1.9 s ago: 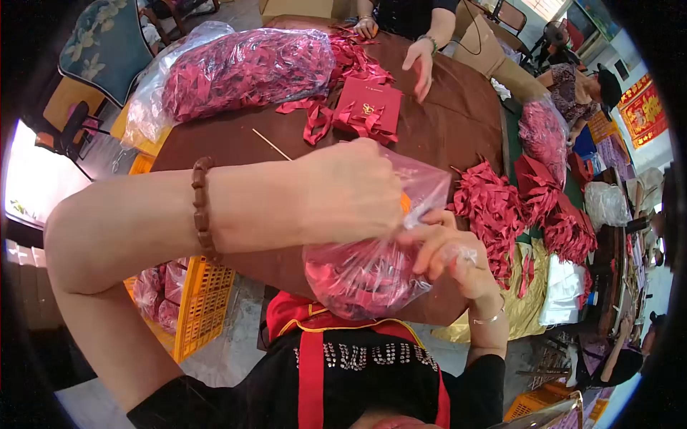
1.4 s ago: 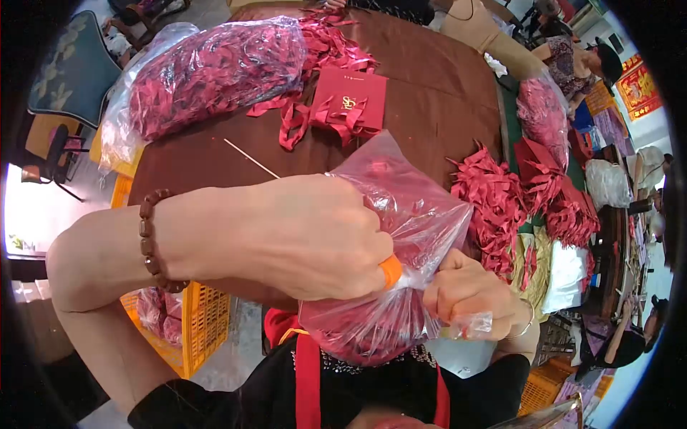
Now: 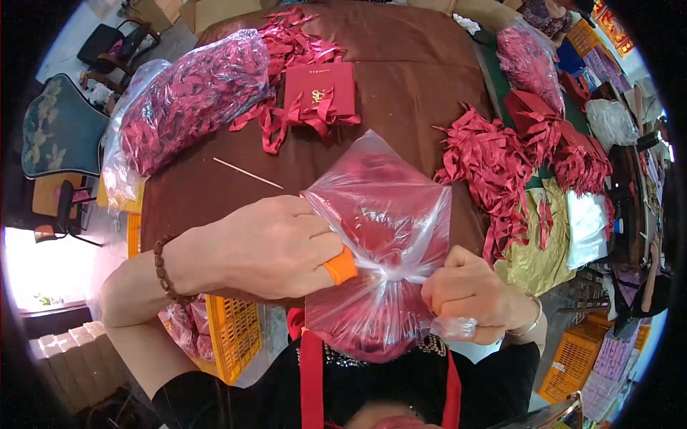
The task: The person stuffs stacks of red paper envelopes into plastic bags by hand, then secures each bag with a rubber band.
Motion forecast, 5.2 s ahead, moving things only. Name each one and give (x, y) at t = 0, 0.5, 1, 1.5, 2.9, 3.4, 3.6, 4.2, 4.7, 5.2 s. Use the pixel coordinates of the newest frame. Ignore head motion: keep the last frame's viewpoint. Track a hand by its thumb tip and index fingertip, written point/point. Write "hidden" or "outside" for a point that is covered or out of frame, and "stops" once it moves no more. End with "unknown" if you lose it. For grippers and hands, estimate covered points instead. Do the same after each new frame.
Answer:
clear plastic bag of red paper envelopes: (378, 249) (383, 220) (369, 233) (360, 242) (386, 277) (383, 283) (384, 279) (375, 287) stops
left hand: (315, 273)/(321, 261) (359, 253)/(348, 241) (342, 249)/(337, 241) (344, 254)/(353, 228) (373, 244)/(377, 229) (388, 263)/(391, 249) (388, 259)/(389, 245) (378, 238)/(401, 189) (398, 251)/(436, 186) (403, 239)/(434, 211)
right hand: (442, 332)/(456, 322) (478, 261)/(454, 272) (419, 302)/(402, 282) (409, 257)/(398, 249) (418, 256)/(434, 242) (416, 273)/(436, 268) (420, 266)/(436, 271) (419, 272)/(422, 269) (422, 272)/(425, 271) (426, 275)/(427, 275)

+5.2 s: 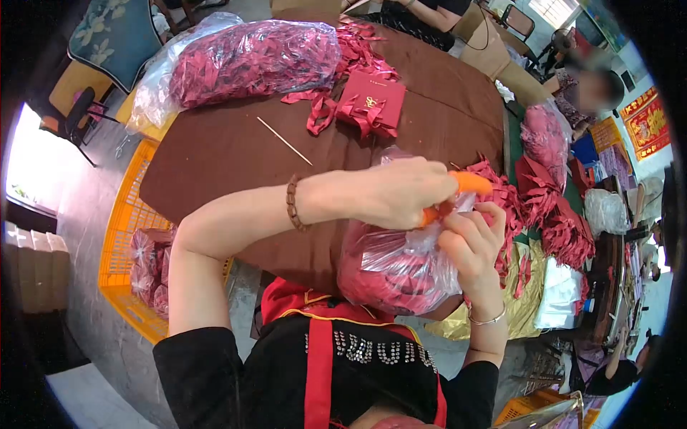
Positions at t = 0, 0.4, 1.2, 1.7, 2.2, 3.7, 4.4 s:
clear plastic bag of red paper envelopes: (401, 240) (408, 241) (412, 237) (413, 239) (413, 238) (411, 229) (443, 224)
left hand: (433, 206)/(460, 191) (435, 226)/(458, 213) (434, 215)/(470, 202) (433, 218)/(457, 210) (423, 220)/(430, 214) (375, 144)/(392, 155) (383, 128)/(390, 138)
right hand: (443, 242)/(446, 238) (446, 239)/(451, 236) (451, 235)/(456, 227) (445, 237)/(449, 224) (441, 264)/(450, 252) (393, 286)/(426, 268) (450, 287)/(469, 275)

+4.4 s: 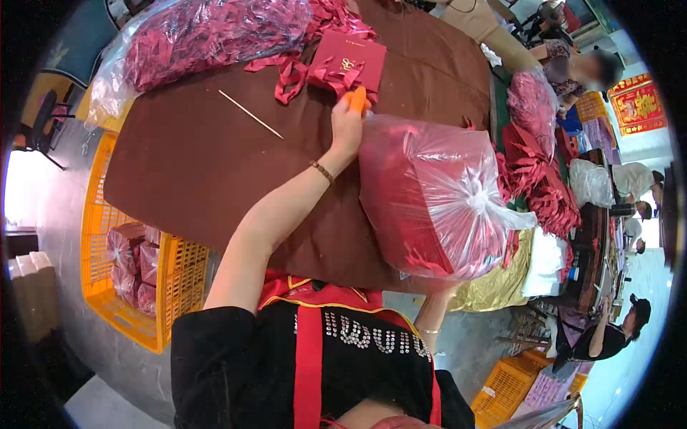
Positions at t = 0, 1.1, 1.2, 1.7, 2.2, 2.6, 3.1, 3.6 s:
clear plastic bag of red paper envelopes: (432, 197) (423, 158) (418, 159) (402, 195) stops
left hand: (364, 94)/(372, 104) (392, 88)/(397, 108) (357, 82)/(372, 92) (380, 119)/(388, 151) (396, 139)/(392, 126) (391, 140)/(384, 117) (382, 90)/(391, 106) (394, 119)/(392, 111)
right hand: (439, 261)/(457, 246) (476, 176)/(461, 164) (476, 183)/(466, 173) (460, 232)/(446, 219) (480, 213)/(459, 187) (464, 218)/(443, 196) (480, 186)/(469, 169) (454, 200)/(439, 181)

